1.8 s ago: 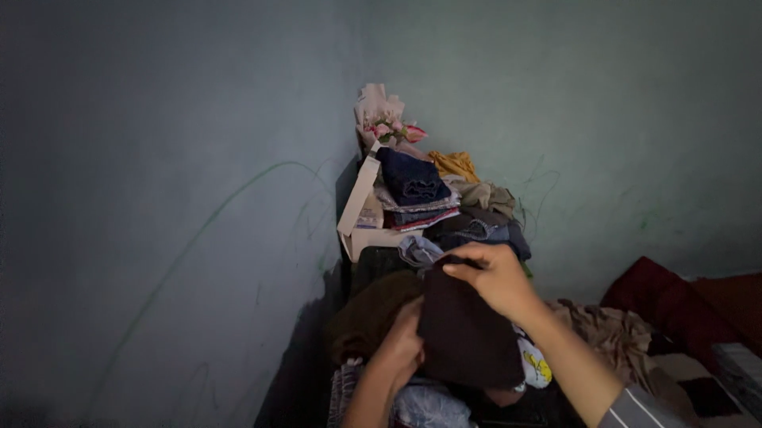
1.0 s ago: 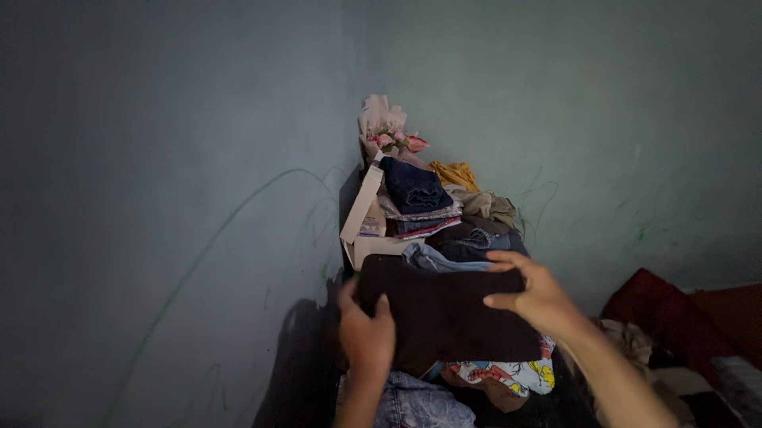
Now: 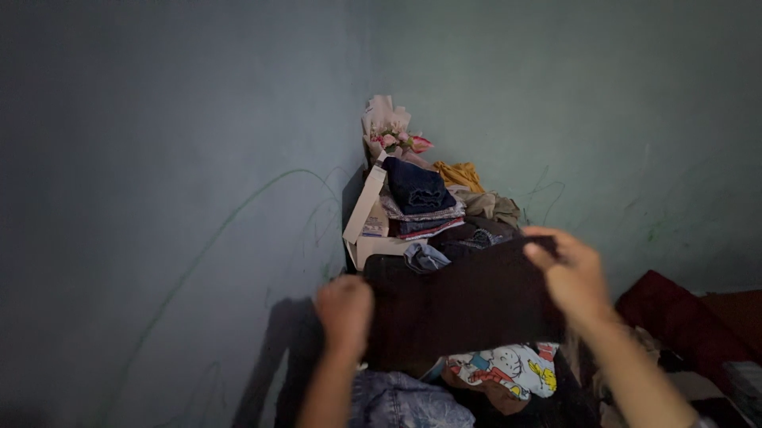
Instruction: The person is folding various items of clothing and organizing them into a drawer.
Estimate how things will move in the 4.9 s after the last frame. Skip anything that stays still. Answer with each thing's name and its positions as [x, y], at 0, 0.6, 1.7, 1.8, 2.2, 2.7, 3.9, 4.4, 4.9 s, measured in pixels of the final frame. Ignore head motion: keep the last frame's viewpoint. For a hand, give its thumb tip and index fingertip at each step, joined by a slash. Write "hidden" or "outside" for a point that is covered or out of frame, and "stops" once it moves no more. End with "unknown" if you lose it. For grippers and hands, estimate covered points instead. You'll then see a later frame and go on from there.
black Batman T-shirt: [462, 306] [452, 330] [470, 278] [473, 282] [452, 332] [439, 318] [456, 320] [462, 302] [459, 340]
left hand: [360, 288]/[364, 286] [338, 302]/[341, 289] [414, 275]/[393, 260] [402, 280]/[390, 278] [393, 301]/[382, 288] [424, 264]/[407, 253] [414, 270]/[389, 243] [358, 240]/[345, 232] [347, 295]/[352, 288]
right hand: [527, 251]/[522, 233] [507, 314]/[513, 276] [543, 209]/[543, 209] [549, 212]/[542, 217] [497, 270]/[490, 261] [447, 341]/[444, 328] [511, 258]/[514, 251] [551, 219]/[552, 213] [562, 296]/[561, 300]

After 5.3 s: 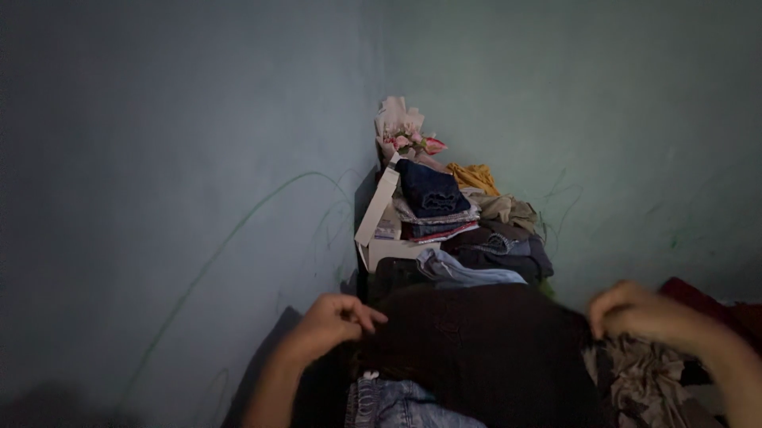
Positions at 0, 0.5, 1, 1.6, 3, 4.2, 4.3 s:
black Batman T-shirt: [479, 350] [475, 357] [491, 354] [495, 352] [499, 354] [465, 340] [466, 340]
left hand: [357, 328]/[364, 323] [365, 322]/[360, 338] [378, 290]/[382, 302] [389, 312]/[389, 304] [395, 292]/[392, 318] [346, 290]/[345, 297] [346, 290]/[344, 298]
right hand: [607, 323]/[602, 326] [476, 347]/[461, 333] [397, 356]/[398, 319] [406, 339]/[408, 312] [406, 347]/[400, 324] [467, 376]/[459, 360] [460, 386]/[449, 369]

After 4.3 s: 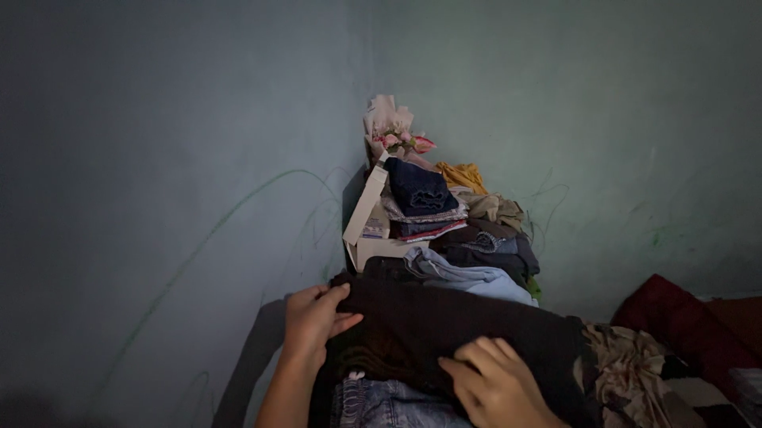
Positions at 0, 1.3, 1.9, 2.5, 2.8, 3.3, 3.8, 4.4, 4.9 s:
black Batman T-shirt: [464, 333] [467, 326] [472, 320] [477, 298] [470, 314] [465, 316] [462, 319] [456, 326] [445, 331]
left hand: [347, 285]/[346, 293] [379, 291]/[350, 264] [431, 318]/[436, 307] [406, 251]/[409, 239] [395, 265]/[398, 253] stops
right hand: [459, 377]/[448, 361] [460, 352]/[464, 336] [507, 361]/[498, 327] [539, 313]/[526, 294] [526, 339]/[515, 315] [533, 357]/[525, 330] [519, 340]/[523, 341] [514, 351]/[515, 355] [492, 392]/[489, 379]

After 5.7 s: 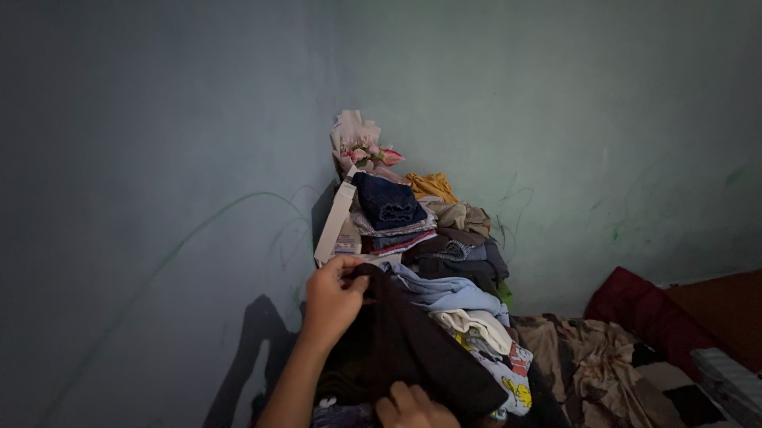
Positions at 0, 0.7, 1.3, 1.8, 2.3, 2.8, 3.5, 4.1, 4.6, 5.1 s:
black Batman T-shirt: [423, 348] [428, 336] [461, 296] [463, 308] [461, 241] [486, 214] [451, 226] [471, 308] [440, 257] [396, 271]
left hand: [365, 277]/[364, 266] [362, 272]/[362, 260] [365, 279]/[368, 267] [378, 291]/[373, 283] [375, 248]/[359, 240] [382, 272]/[372, 251] [371, 276]/[366, 261] [433, 354]/[425, 304] [459, 318]/[442, 315] [364, 254]/[365, 251]
right hand: [387, 417]/[387, 404] [467, 353]/[469, 354] [532, 253]/[530, 251] [535, 268]/[526, 267] [524, 214]/[521, 206] [518, 120]/[513, 117] [568, 168]/[558, 173] [555, 296]/[568, 281] [441, 200]/[438, 158] [425, 232]/[418, 235]

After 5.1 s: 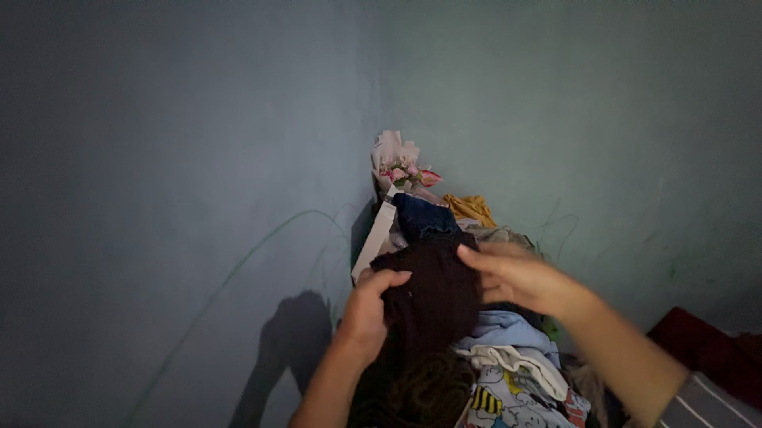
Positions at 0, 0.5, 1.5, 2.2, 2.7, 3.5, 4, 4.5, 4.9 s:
black Batman T-shirt: [432, 291] [456, 284] [443, 307] [447, 345] [425, 360] [455, 372] [447, 370] [440, 368] [450, 364]
left hand: [401, 273]/[401, 269] [410, 251]/[403, 257] [405, 272]/[395, 242] [409, 296]/[403, 287] [387, 302]/[382, 299] [406, 339]/[406, 333] [399, 331]/[404, 331] [397, 339]/[403, 343] [403, 320]/[413, 317]
right hand: [463, 253]/[454, 254] [497, 213]/[489, 197] [482, 262]/[476, 255] [474, 287]/[473, 280] [441, 411]/[406, 336] [462, 367]/[420, 344] [446, 322]/[415, 317] outside/[430, 379] [423, 320]/[413, 288]

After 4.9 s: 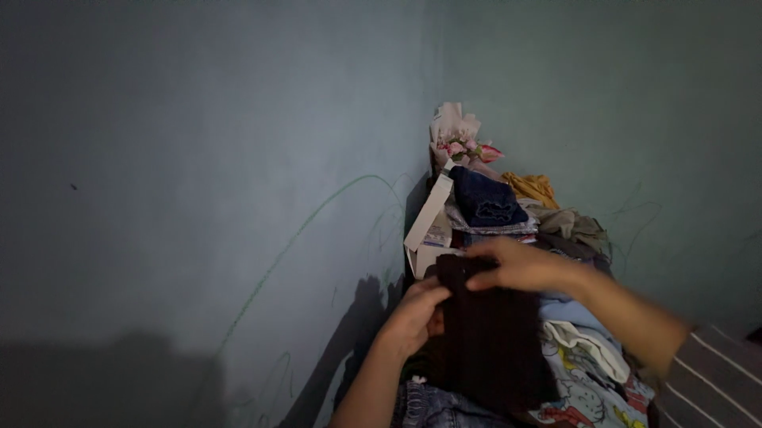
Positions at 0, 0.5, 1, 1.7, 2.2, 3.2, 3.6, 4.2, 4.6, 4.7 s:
black Batman T-shirt: [494, 333] [507, 290] [494, 283] [495, 297] [473, 305] [516, 298] [506, 309] [473, 293] [512, 284] [517, 289]
left hand: [451, 286]/[461, 285] [439, 294]/[449, 301] [424, 272]/[452, 276] [435, 280]/[459, 284] [437, 283]/[459, 292] [429, 291]/[435, 294] [423, 295]/[433, 308] [451, 281]/[445, 263] [464, 282]/[442, 256] [481, 289]/[444, 254]
right hand: [472, 287]/[464, 258] [500, 225]/[504, 226] [519, 236]/[522, 247] [522, 263]/[522, 238] [480, 307]/[482, 245] [643, 287]/[627, 277] [620, 290]/[613, 292] [484, 319]/[479, 270] [520, 266]/[514, 266] [540, 268]/[526, 271]

